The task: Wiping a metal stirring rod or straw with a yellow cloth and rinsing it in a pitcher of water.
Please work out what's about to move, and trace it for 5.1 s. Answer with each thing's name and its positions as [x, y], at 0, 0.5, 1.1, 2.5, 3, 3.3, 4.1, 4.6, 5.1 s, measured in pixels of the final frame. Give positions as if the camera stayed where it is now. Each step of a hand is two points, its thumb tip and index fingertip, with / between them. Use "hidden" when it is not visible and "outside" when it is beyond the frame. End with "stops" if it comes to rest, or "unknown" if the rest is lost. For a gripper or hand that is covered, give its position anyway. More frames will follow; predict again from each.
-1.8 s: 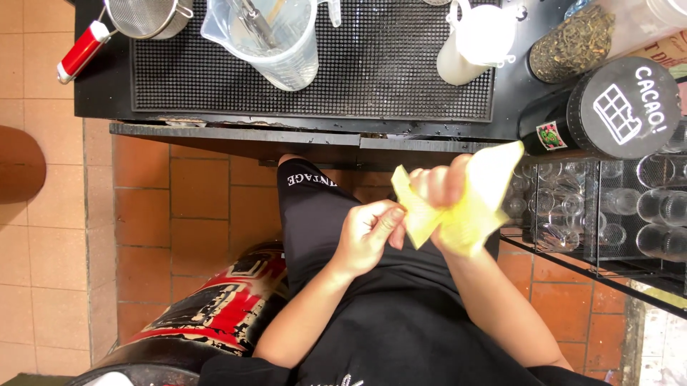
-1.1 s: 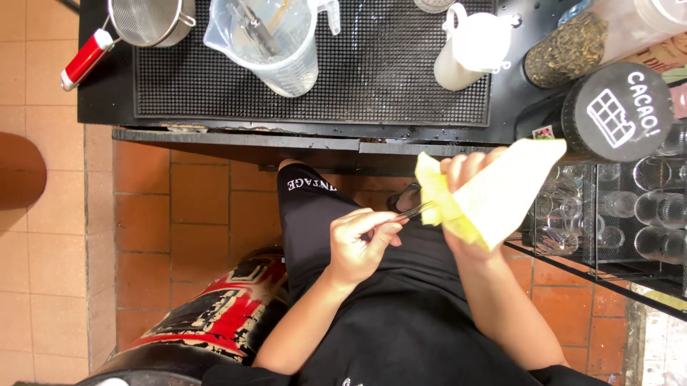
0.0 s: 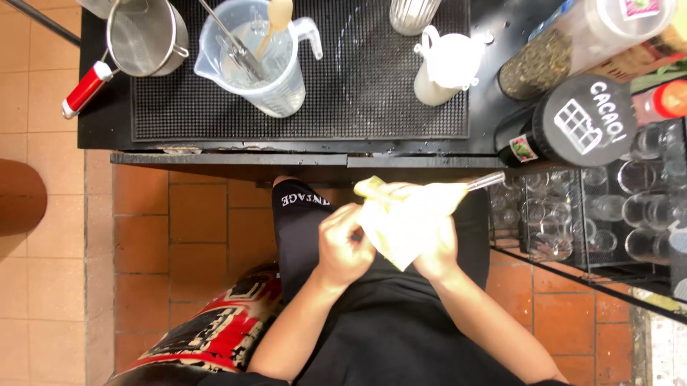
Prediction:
yellow cloth: [408, 218] [466, 219] [453, 220] [451, 212] [445, 220] [446, 218] [452, 223] [447, 224] [437, 229]
clear glass straw: [429, 200] [427, 2] outside hidden hidden hidden hidden hidden hidden
clear glass straw: hidden hidden hidden hidden [217, 13] [200, 14] [249, 31] [252, 36] [241, 27]
left hand: [380, 220]/[379, 215] [319, 18]/outside [440, 17]/[441, 6] [279, 9]/[273, 3] outside outside [222, 20]/[261, 5] [236, 23]/[252, 25] [215, 31]/[226, 24]
right hand: [408, 216]/[401, 200] [502, 214]/[469, 194] [494, 217]/[465, 190] [478, 205]/[447, 190] [469, 206]/[432, 191] [468, 206]/[435, 191] [471, 210]/[436, 194] [465, 213]/[435, 197] [460, 218]/[432, 202]

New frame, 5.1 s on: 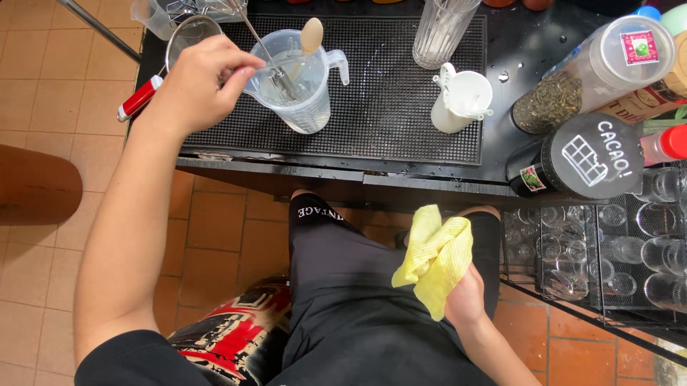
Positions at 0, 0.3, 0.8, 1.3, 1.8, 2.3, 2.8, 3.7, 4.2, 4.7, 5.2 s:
yellow cloth: [435, 258] [431, 258] [428, 257] [454, 243] [435, 191] [399, 159] [446, 144] [452, 170] [464, 160] [421, 182] [420, 185]
clear glass straw: [273, 68] [266, 58] [262, 57] [261, 63] [339, 115] [405, 158] [430, 164] [427, 174] [430, 184] [424, 168] [422, 171]
left hand: [251, 70]/[261, 65] [237, 69]/[241, 60] [226, 68]/[228, 66] [230, 73]/[233, 69] [312, 123]/[321, 104] [397, 179]/[392, 173] [401, 195]/[402, 194] [396, 197]/[393, 189] [389, 207]/[390, 201] [387, 204]/[387, 199] [395, 208]/[391, 201]
right hand: [456, 248]/[431, 231] [452, 252]/[432, 236] [445, 252]/[428, 235] [472, 234]/[446, 222] [451, 188]/[429, 178] [403, 169]/[388, 164] [463, 134]/[446, 120] [468, 153]/[449, 152] [469, 145]/[455, 146] [416, 169]/[406, 168] [415, 175]/[403, 175]

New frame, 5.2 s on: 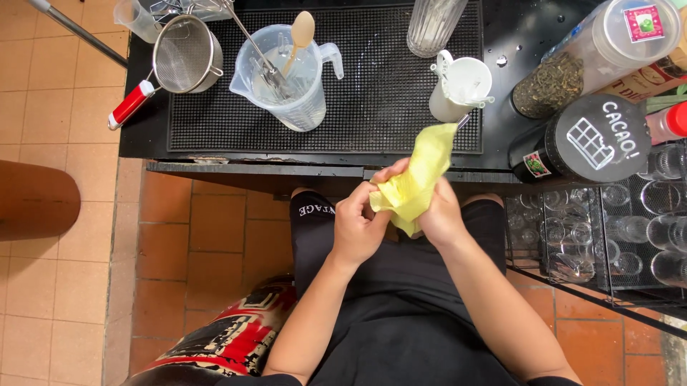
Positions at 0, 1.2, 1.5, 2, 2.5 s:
yellow cloth: [416, 179] [416, 183] [460, 161] [419, 182] [396, 203]
left hand: [393, 203]/[388, 196] [402, 200]/[393, 192] [395, 202]/[395, 193] [389, 196]/[389, 191] [370, 174]/[368, 151]
right hand: [411, 169]/[399, 170] [422, 169]/[411, 168] [462, 145]/[445, 139] [398, 189]/[395, 174] [394, 196]/[387, 187]

